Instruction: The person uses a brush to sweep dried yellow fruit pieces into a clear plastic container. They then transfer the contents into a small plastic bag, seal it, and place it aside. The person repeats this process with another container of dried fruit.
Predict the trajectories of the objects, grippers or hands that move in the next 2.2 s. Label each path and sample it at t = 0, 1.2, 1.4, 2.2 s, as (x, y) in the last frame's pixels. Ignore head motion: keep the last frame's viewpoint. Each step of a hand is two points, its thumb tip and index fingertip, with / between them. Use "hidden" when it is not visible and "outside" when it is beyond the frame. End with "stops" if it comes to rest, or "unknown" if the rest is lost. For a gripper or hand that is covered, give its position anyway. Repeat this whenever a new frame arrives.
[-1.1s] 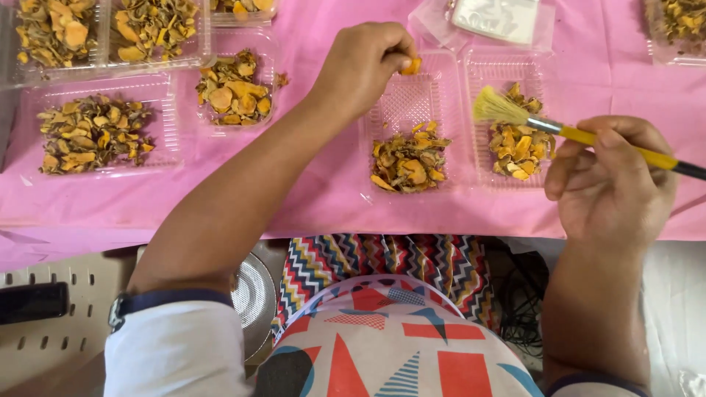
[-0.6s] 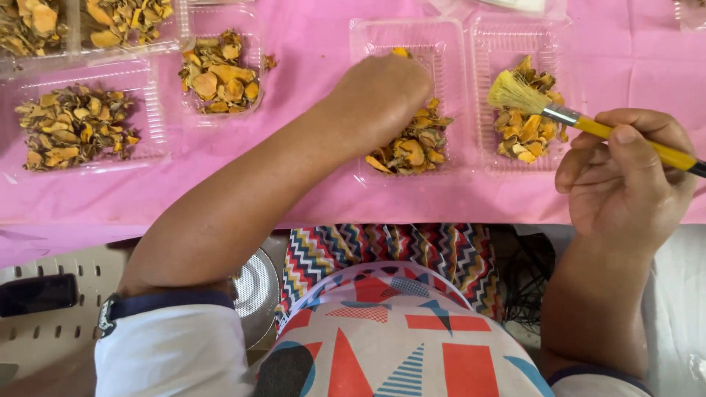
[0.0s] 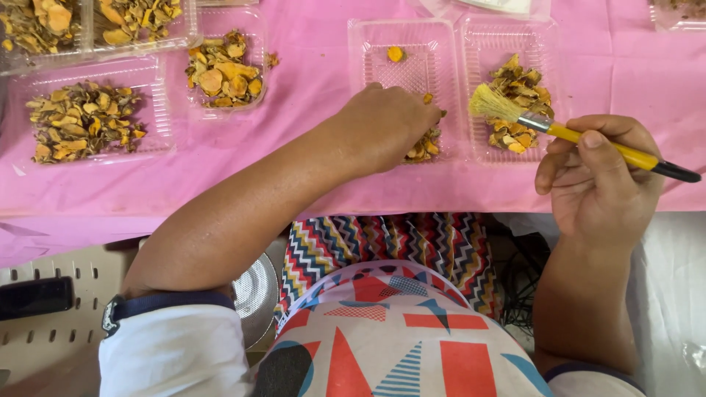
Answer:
yellow-handled brush: (579, 137) (570, 126) (542, 141) (566, 149)
yellow dried fruit slice: hidden (432, 125) (436, 113) (379, 53)
left hand: (392, 126)/(414, 135) (422, 121)/(435, 116) (428, 106)/(436, 101) (396, 124)/(394, 144)
right hand: (586, 137)/(575, 130) (576, 123)/(561, 117) (544, 136)/(531, 127) (576, 154)/(568, 144)

